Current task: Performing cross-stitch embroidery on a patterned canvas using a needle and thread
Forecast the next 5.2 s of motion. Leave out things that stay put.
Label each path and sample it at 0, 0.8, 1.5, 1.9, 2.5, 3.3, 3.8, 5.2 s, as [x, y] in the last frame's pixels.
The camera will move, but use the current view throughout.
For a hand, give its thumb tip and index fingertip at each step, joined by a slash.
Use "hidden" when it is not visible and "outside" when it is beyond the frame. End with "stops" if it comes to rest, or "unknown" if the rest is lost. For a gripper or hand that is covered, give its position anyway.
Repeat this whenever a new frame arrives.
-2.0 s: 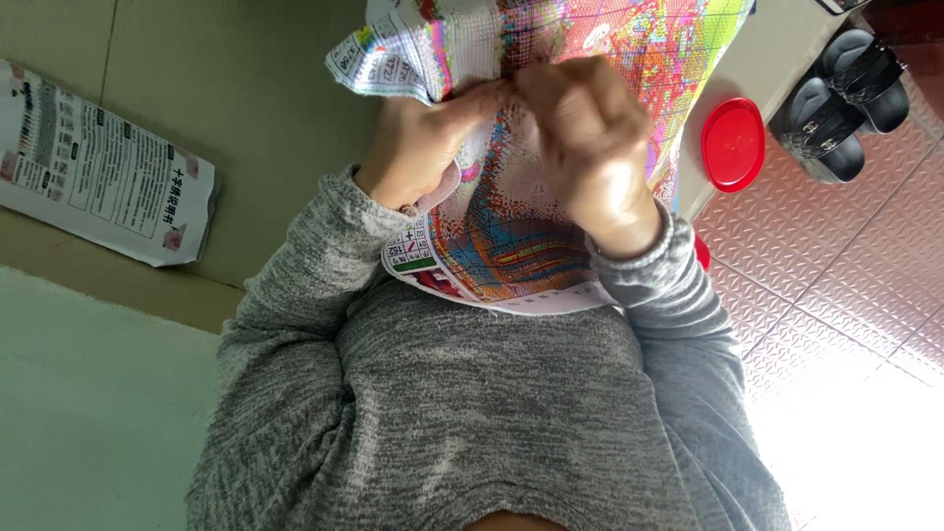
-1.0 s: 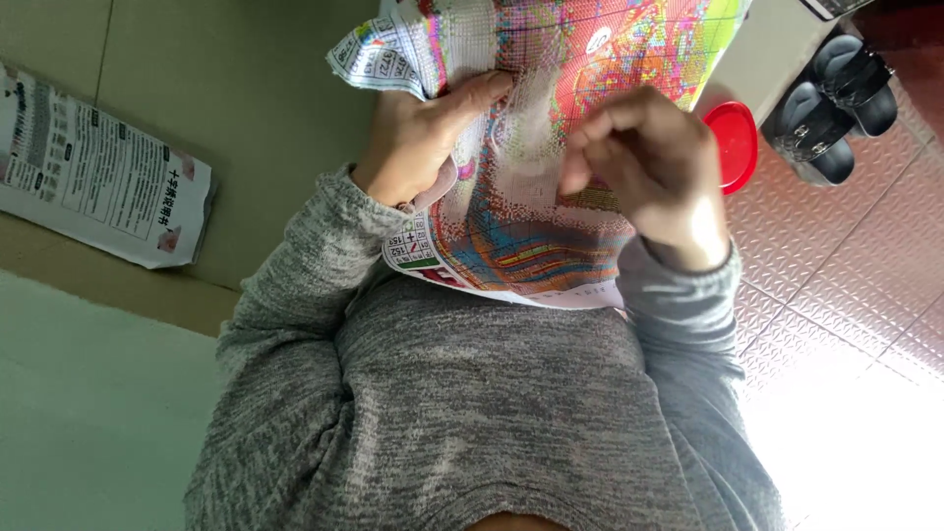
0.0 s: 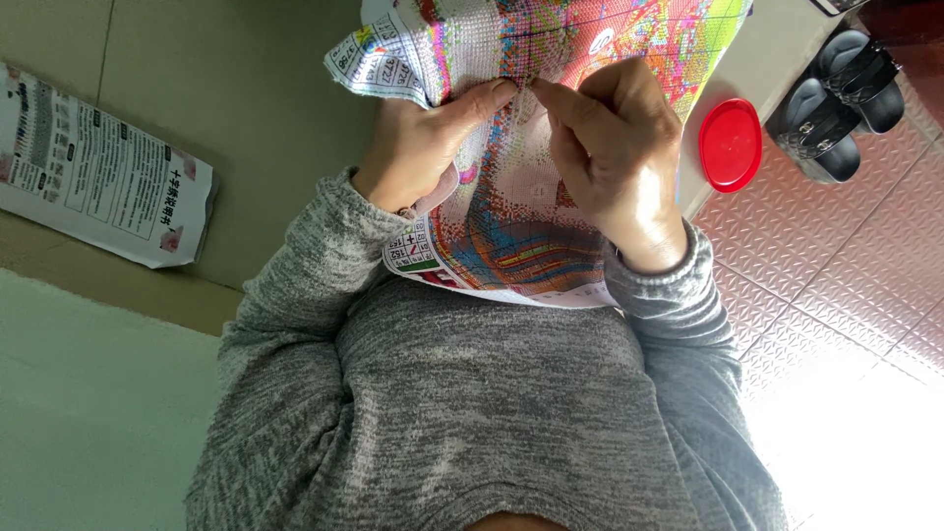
needle with pale thread: [527, 83] [529, 86] hidden hidden [541, 210] [536, 81] [540, 79] hidden
left hand: [459, 109]/[505, 79] [478, 117]/[506, 85] [484, 101]/[497, 106] [493, 84]/[438, 142] [481, 96]/[499, 66] [446, 115]/[507, 73] [445, 123]/[511, 79] [506, 90]/[515, 78]
right hand: [559, 102]/[541, 82] [551, 67]/[541, 71] [534, 86]/[521, 75] outside [589, 191]/[573, 203] [562, 93]/[549, 80] [571, 75]/[557, 74] [544, 77]/[535, 68]

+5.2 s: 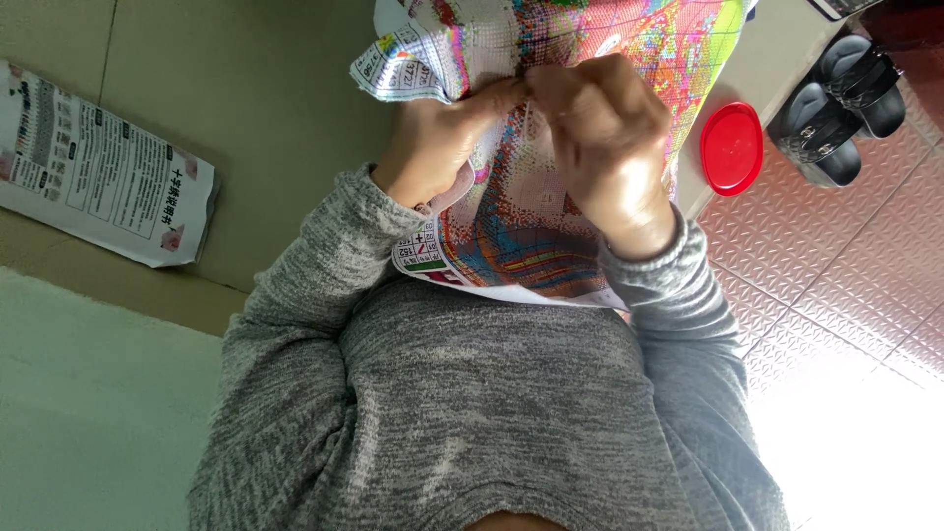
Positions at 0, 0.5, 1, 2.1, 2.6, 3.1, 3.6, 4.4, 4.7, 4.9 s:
colorful patterned cross-stitch canvas: [534, 155] [549, 147] [544, 149] [547, 148] [545, 148] [545, 148] [530, 157] [554, 146] [562, 137] [575, 126]
needle with pale thread: hidden hidden [542, 80] [543, 79] [541, 80] [540, 79] [563, 105] [597, 144] hidden hidden
left hand: [510, 92]/[519, 80] [499, 107]/[515, 84] [487, 120]/[518, 77] [470, 119]/[516, 84] [478, 123]/[517, 82] [472, 129]/[519, 79] [512, 88]/[496, 76] [477, 106]/[473, 92] [462, 91]/[511, 79] [485, 123]/[510, 105]
right hand: [549, 80]/[540, 70] [737, 124]/[739, 125] [573, 88]/[560, 80] [570, 66]/[557, 69] [568, 64]/[555, 69] [558, 65]/[559, 71] [545, 76]/[547, 85] [668, 129]/[665, 132] [663, 149]/[662, 145] [648, 132]/[647, 128]

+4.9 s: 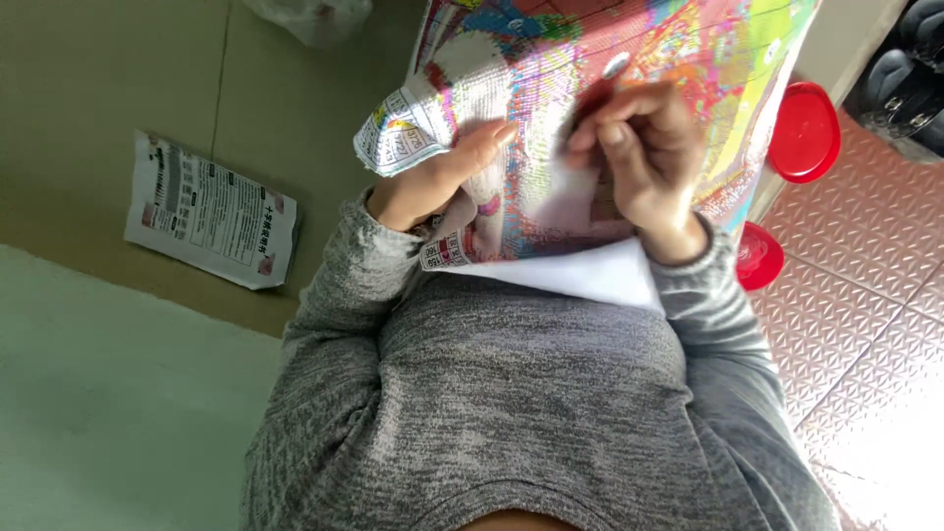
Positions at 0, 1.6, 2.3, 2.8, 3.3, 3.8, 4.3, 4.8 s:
colorful patterned cross-stitch canvas: [575, 133] hidden [581, 121] [569, 158] [564, 157] [556, 155] [559, 154] [543, 156]
needle with pale thread: hidden hidden hidden [555, 122] [549, 69] [546, 70] [545, 75] [521, 93]
right hand: [610, 126]/[613, 123] [555, 133]/[556, 134] [553, 139]/[553, 141] [591, 104]/[594, 103] [569, 73]/[560, 67] [566, 87]/[557, 69] [567, 67]/[560, 71] [541, 84]/[533, 88]

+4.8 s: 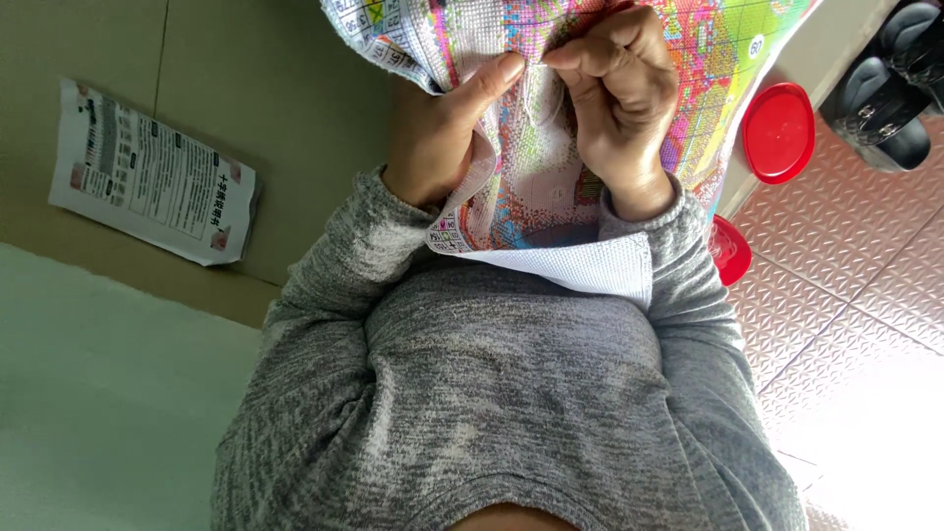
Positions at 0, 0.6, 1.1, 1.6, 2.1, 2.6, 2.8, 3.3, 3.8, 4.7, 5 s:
needle with pale thread: [537, 60] [541, 66] [546, 69] [550, 68] [554, 68] [558, 68] [551, 66] [550, 66] [553, 67] [546, 65] hidden
left hand: [514, 58]/[497, 23] [526, 61]/[506, 17] [532, 64]/[515, 28] [488, 110]/[540, 64] [529, 75]/[527, 62] [482, 93]/[528, 55] [484, 99]/[527, 62] [485, 101]/[533, 63] [518, 93]/[533, 60] [497, 104]/[537, 60] [517, 82]/[539, 48]
right hand: [560, 52]/[550, 56] [564, 52]/[554, 60] [561, 55]/[562, 62] [573, 40]/[573, 51] [761, 37]/[755, 58] [580, 61]/[573, 58] [579, 69]/[563, 58] [582, 67]/[566, 56] [579, 48]/[566, 52] [573, 48]/[573, 54] [546, 53]/[535, 55]

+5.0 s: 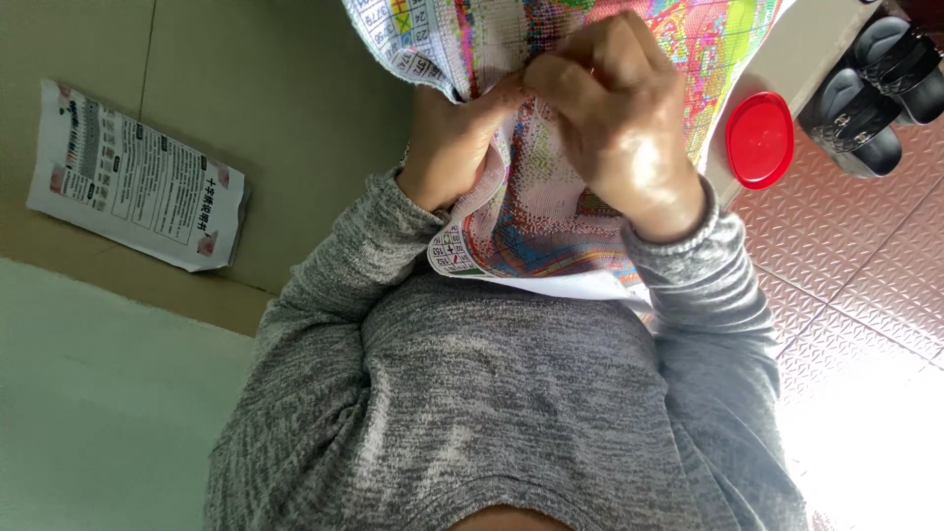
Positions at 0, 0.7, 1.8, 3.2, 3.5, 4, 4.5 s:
colorful patterned cross-stitch canvas: [549, 148] [565, 138] [568, 138] [559, 139] [555, 138] [562, 139] [565, 140]
needle with pale thread: hidden hidden hidden [549, 82] [548, 81] [562, 83] [572, 78]
left hand: [516, 91]/[539, 58] [511, 108]/[526, 79] [516, 108]/[529, 76] [526, 86]/[504, 69] [525, 87]/[494, 55] [493, 116]/[529, 88] [488, 125]/[530, 93]
right hand: [548, 65]/[537, 66] outside/[661, 31] outside [589, 76]/[566, 69] [574, 77]/[577, 71] [580, 68]/[628, 78] [615, 58]/[586, 58]

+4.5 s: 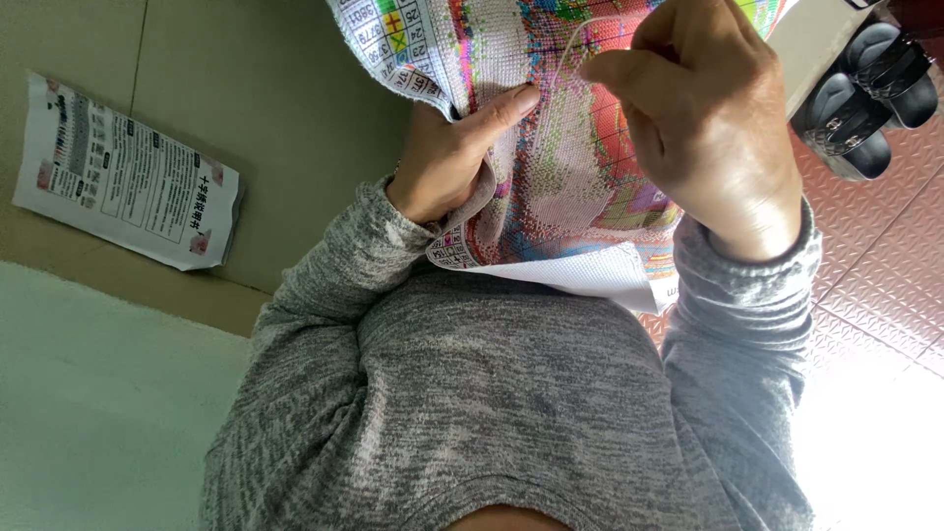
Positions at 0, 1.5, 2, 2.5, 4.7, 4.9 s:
colorful patterned cross-stitch canvas: [568, 140] [572, 143] [572, 142] [570, 140] [579, 97] [572, 123]
needle with pale thread: [577, 78] [563, 83] [563, 86] [559, 88] hidden hidden
left hand: [490, 124]/[533, 92] [538, 118]/[521, 92] [544, 112]/[528, 73] [542, 121]/[535, 92] [535, 90]/[513, 84] [502, 101]/[519, 76]
right hand: [620, 58]/[591, 57] [605, 42]/[573, 62] [583, 54]/[566, 76] [577, 58]/[566, 78] [535, 148]/[525, 151] [534, 188]/[538, 180]

